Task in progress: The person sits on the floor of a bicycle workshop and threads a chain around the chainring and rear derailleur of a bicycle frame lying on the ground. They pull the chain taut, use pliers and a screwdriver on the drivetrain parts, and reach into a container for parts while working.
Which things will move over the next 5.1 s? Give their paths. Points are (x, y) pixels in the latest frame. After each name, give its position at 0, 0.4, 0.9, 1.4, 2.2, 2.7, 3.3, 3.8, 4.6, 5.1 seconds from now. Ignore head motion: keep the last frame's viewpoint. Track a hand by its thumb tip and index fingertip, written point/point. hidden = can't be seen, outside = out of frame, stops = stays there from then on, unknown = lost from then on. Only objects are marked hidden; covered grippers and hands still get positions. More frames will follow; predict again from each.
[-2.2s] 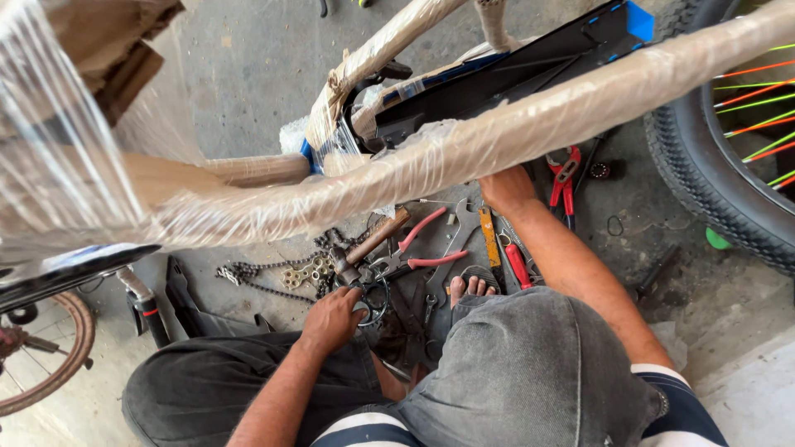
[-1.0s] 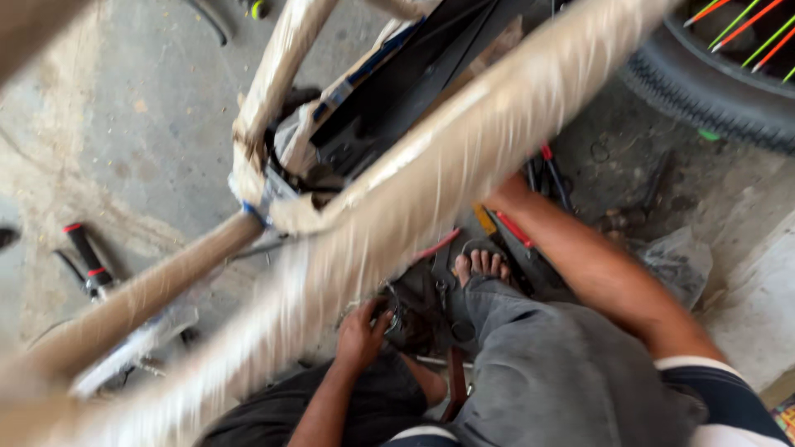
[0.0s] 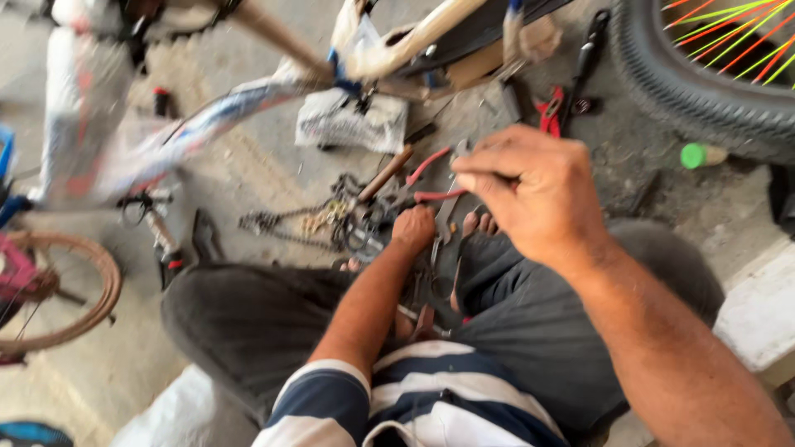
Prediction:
small dark metal bolt: (462, 156) (422, 153) (452, 122) (387, 186) (387, 192) (377, 201) (372, 202) (379, 196) (372, 209) (365, 220)
left hand: (435, 210)/(433, 213) (445, 195)/(438, 180) (419, 191)/(407, 181) (374, 200)/(379, 185) (368, 212)/(373, 201) (367, 209)/(376, 198) (364, 210)/(371, 200) (363, 209)/(368, 199) (363, 217)/(368, 208) (361, 225)/(368, 212)
right hand: (458, 166)/(454, 154) (440, 158)/(434, 146) (454, 131)/(450, 118) (402, 181)/(402, 171) (401, 183)/(398, 174) (389, 206)/(385, 196) (382, 211)/(378, 201) (389, 188)/(384, 178) (382, 210)/(380, 197) (372, 229)/(368, 219)

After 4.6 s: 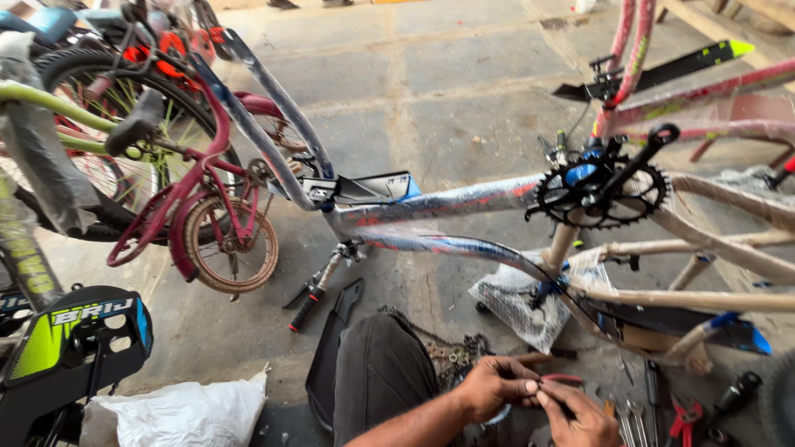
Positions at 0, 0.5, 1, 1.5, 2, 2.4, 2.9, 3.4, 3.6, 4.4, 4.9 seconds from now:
pink-handled combination pliers: (559, 380) (559, 380) (559, 380) (559, 380) (559, 380) (559, 380) (559, 380) (559, 380) (559, 380) (547, 390) (532, 385)
small dark metal bolt: (539, 386) (537, 390) (536, 389) (542, 391) (544, 405) (545, 414) (542, 411) (540, 408) (539, 406) (509, 354) (519, 345)
left hand: (533, 386)/(538, 382) (532, 391)/(541, 386) (529, 385)/(529, 385) (529, 385)/(530, 384) (535, 400)/(530, 392) (539, 410)/(527, 398) (538, 409)/(519, 394) (535, 406)/(516, 393) (533, 404)/(523, 394) (506, 356)/(510, 356) (514, 344)/(521, 342)
right hand: (543, 393)/(547, 382) (540, 400)/(542, 391) (541, 400)/(544, 390) (561, 399)/(556, 389) (559, 414)/(554, 404) (555, 418)/(551, 412) (548, 417)/(548, 406) (546, 416)/(546, 405) (547, 415)/(543, 403) (543, 407)/(549, 377) (523, 380)/(535, 392)

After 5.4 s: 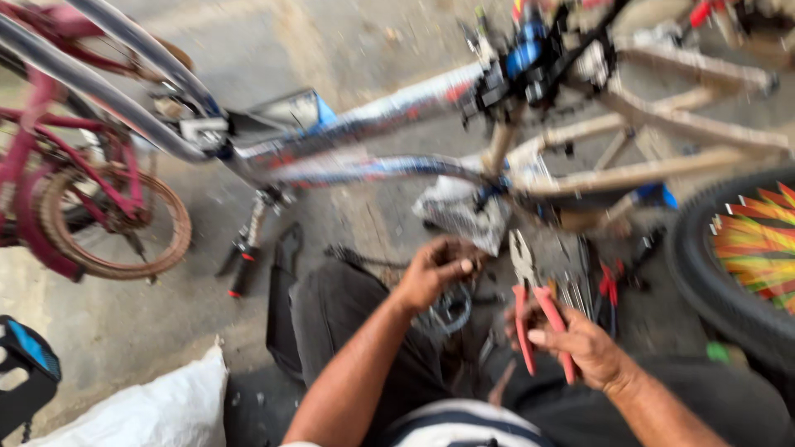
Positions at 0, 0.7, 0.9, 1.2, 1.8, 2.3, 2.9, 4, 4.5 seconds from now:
pink-handled combination pliers: (532, 296) (549, 311) (545, 312) (546, 316) (535, 319) (474, 358) stops
small dark metal bolt: (476, 262) (484, 292) (483, 295) (485, 300) (469, 279) (470, 307) outside outside hidden
left hand: (467, 264)/(471, 250) (476, 290)/(464, 280) (476, 294)/(463, 284) (477, 299)/(462, 289) (466, 287)/(471, 276) (469, 303)/(473, 295) (438, 280)/(437, 283) (466, 278)/(457, 278) (456, 270)/(446, 272)
right hand: (535, 333)/(519, 317) (571, 333)/(575, 307) (573, 333)/(570, 305) (576, 335)/(574, 308) (548, 360)/(548, 338) (473, 310)/(464, 313) outside outside outside

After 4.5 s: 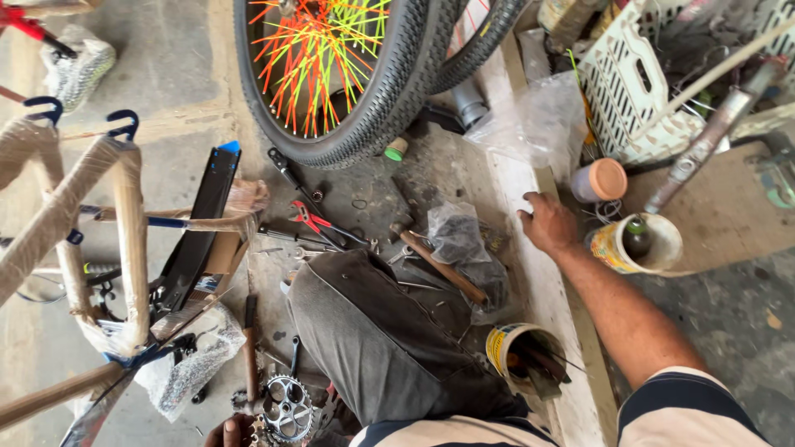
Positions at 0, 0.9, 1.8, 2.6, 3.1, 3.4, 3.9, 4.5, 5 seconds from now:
white and yellow plastic parts tub: (524, 355) (521, 357) (412, 206) (223, 406) (243, 396) (259, 392) (273, 394) (268, 397) (279, 392)
grey-green sharpening stone: (542, 380) (542, 380) (394, 262) outside outside (307, 431) (334, 446) (326, 442) (333, 446)
left hand: (228, 403)/(239, 400) outside (143, 418)/(139, 396) (178, 441)/(205, 383) (190, 422)/(217, 373) (210, 405)/(240, 364) (225, 394)/(256, 363) (218, 402)/(252, 369) (232, 389)/(265, 363)
right hand: (520, 214)/(527, 199) (542, 353)/(537, 328) (459, 188)/(455, 163) outside outside outside outside/(270, 425) outside/(271, 421) outside/(268, 421)

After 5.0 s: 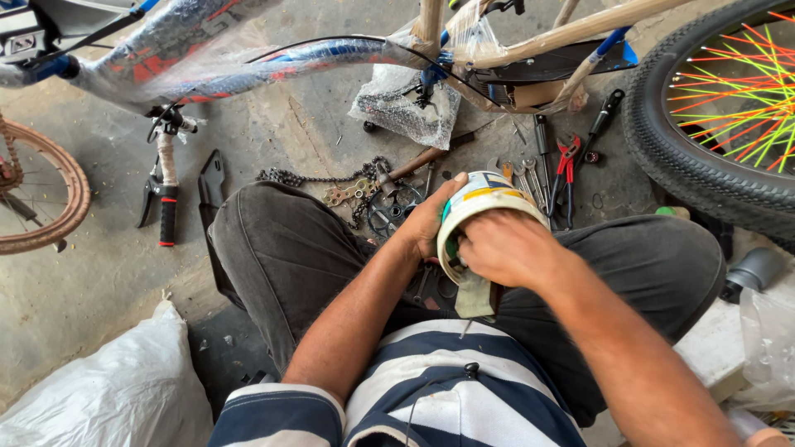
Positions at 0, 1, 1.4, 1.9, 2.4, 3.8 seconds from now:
white and yellow plastic parts tub: (493, 223) (491, 223) (488, 219) (490, 220) (486, 199) (481, 217)
grey-green sharpening stone: (475, 296) (470, 294) (473, 292) (473, 286) (474, 255) (466, 277)
left hand: (459, 173)/(488, 193) (459, 173)/(486, 192) (454, 169)/(485, 186) (454, 171)/(482, 185) (452, 157)/(474, 170) (444, 166)/(476, 182)
right hand: (465, 241)/(471, 225) (466, 242)/(467, 225) (469, 251)/(477, 232) (468, 240)/(465, 215) (456, 215)/(448, 192) (502, 275)/(493, 239)

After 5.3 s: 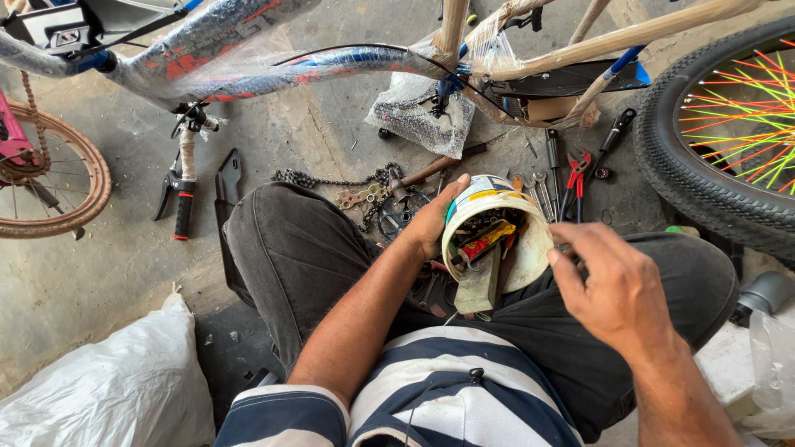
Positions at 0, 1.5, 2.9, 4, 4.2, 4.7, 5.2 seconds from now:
white and yellow plastic parts tub: (496, 231) (480, 218) (479, 204) (490, 209) (491, 210) (494, 214) (499, 210)
grey-green sharpening stone: (478, 283) (501, 243) (478, 218) (508, 321) (509, 319) (511, 295) (514, 293)
left hand: (464, 176)/(490, 194) (437, 166)/(463, 173) (425, 165)/(469, 169) (438, 166)/(476, 174) (439, 166)/(478, 174) (447, 170)/(482, 180) (448, 171)/(480, 179)
right hand: (551, 255)/(555, 229) (492, 259)/(503, 238) (478, 267)/(481, 227) (461, 255)/(473, 246) (459, 254)/(469, 239) (482, 209)/(478, 199) (470, 212)/(468, 197)

